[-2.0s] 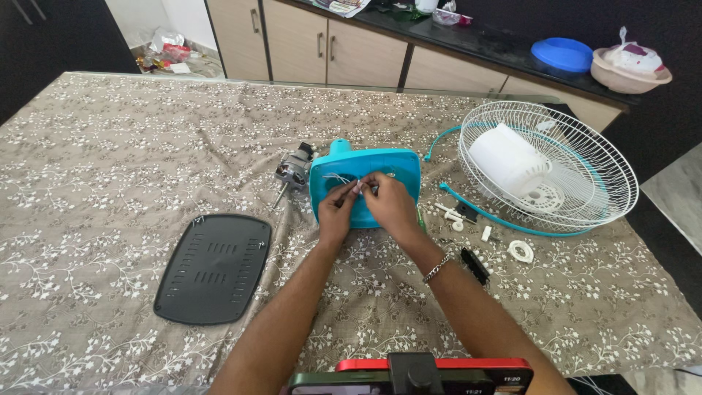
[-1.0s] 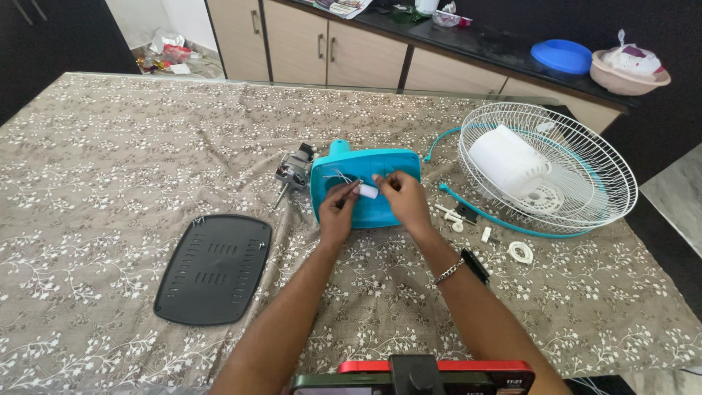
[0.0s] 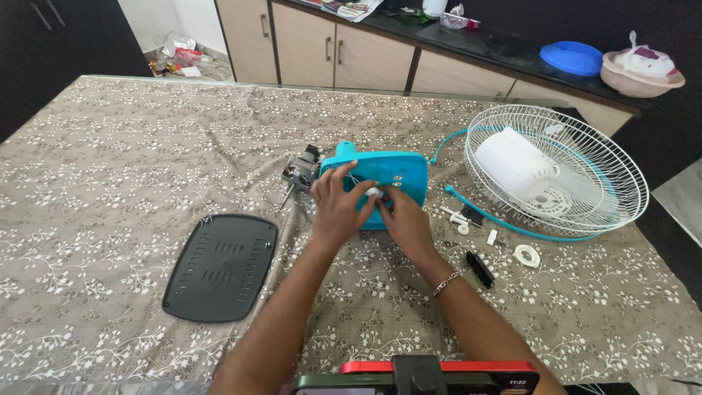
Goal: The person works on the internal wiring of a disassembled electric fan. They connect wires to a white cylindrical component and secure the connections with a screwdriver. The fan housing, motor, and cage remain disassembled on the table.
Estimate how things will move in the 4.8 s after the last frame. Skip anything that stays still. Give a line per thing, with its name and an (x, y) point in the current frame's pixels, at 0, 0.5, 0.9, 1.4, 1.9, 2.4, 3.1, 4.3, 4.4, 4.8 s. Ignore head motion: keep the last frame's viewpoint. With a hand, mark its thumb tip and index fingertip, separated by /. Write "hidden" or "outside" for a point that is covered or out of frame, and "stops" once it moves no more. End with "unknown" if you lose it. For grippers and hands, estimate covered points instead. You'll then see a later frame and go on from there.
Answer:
green-handled screwdriver: (424, 225) (424, 225) (424, 225) (424, 225) (445, 201) (410, 190) (376, 209) (383, 205) (382, 201) (371, 199)
right hand: (377, 202)/(381, 191) (374, 200)/(381, 189) (383, 205)/(389, 197) (430, 220)/(430, 216) (446, 204)/(449, 204) (409, 193)/(413, 183) (371, 218)/(380, 209) (370, 211)/(371, 204) (373, 207)/(373, 202) (374, 217)/(362, 210)

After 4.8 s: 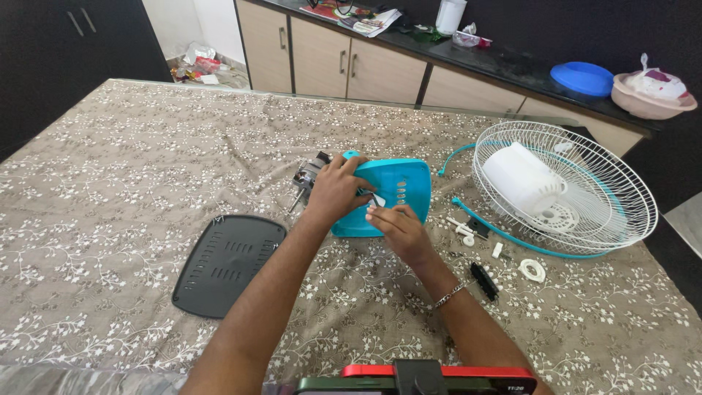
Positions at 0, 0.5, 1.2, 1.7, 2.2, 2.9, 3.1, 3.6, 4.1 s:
right hand: (379, 223)/(368, 215) (376, 232)/(364, 223) (367, 232)/(359, 223) (373, 230)/(362, 220) (375, 227)/(365, 219) (380, 223)/(366, 215) (373, 223)/(365, 213) (372, 226)/(360, 218) (381, 228)/(369, 220)

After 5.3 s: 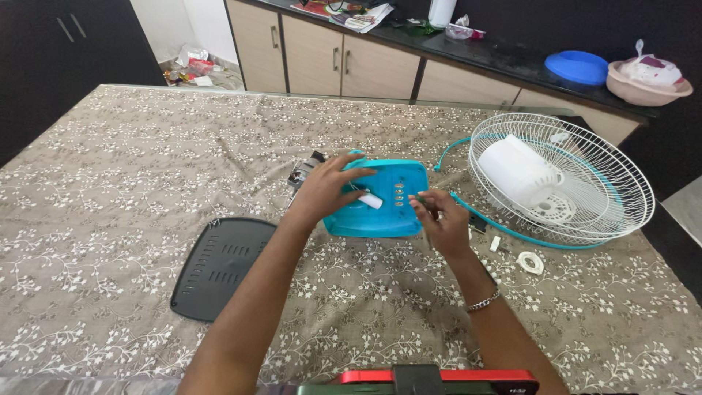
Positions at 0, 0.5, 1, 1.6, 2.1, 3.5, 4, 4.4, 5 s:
green-handled screwdriver: (424, 219) (440, 242) (426, 249) (426, 249) (426, 249) (426, 249) hidden hidden hidden
black push-button switch block: (491, 280) (491, 280) (491, 280) (478, 237) (392, 236) (379, 225) (396, 216) (413, 204) (412, 202)
left hand: (363, 196)/(371, 172) (338, 189)/(340, 163) (350, 188)/(342, 160) (372, 177)/(371, 159) (326, 174)/(323, 164) (373, 235)/(374, 214) (367, 226)/(365, 219) (378, 216)/(378, 206) (403, 192)/(401, 161)
right hand: (414, 203)/(422, 193) (431, 222)/(437, 215) (461, 249)/(477, 243) (482, 227)/(471, 219) (397, 225)/(391, 219) (378, 241)/(384, 220) (390, 229)/(398, 212) (408, 219)/(416, 206) (405, 215)/(412, 206)

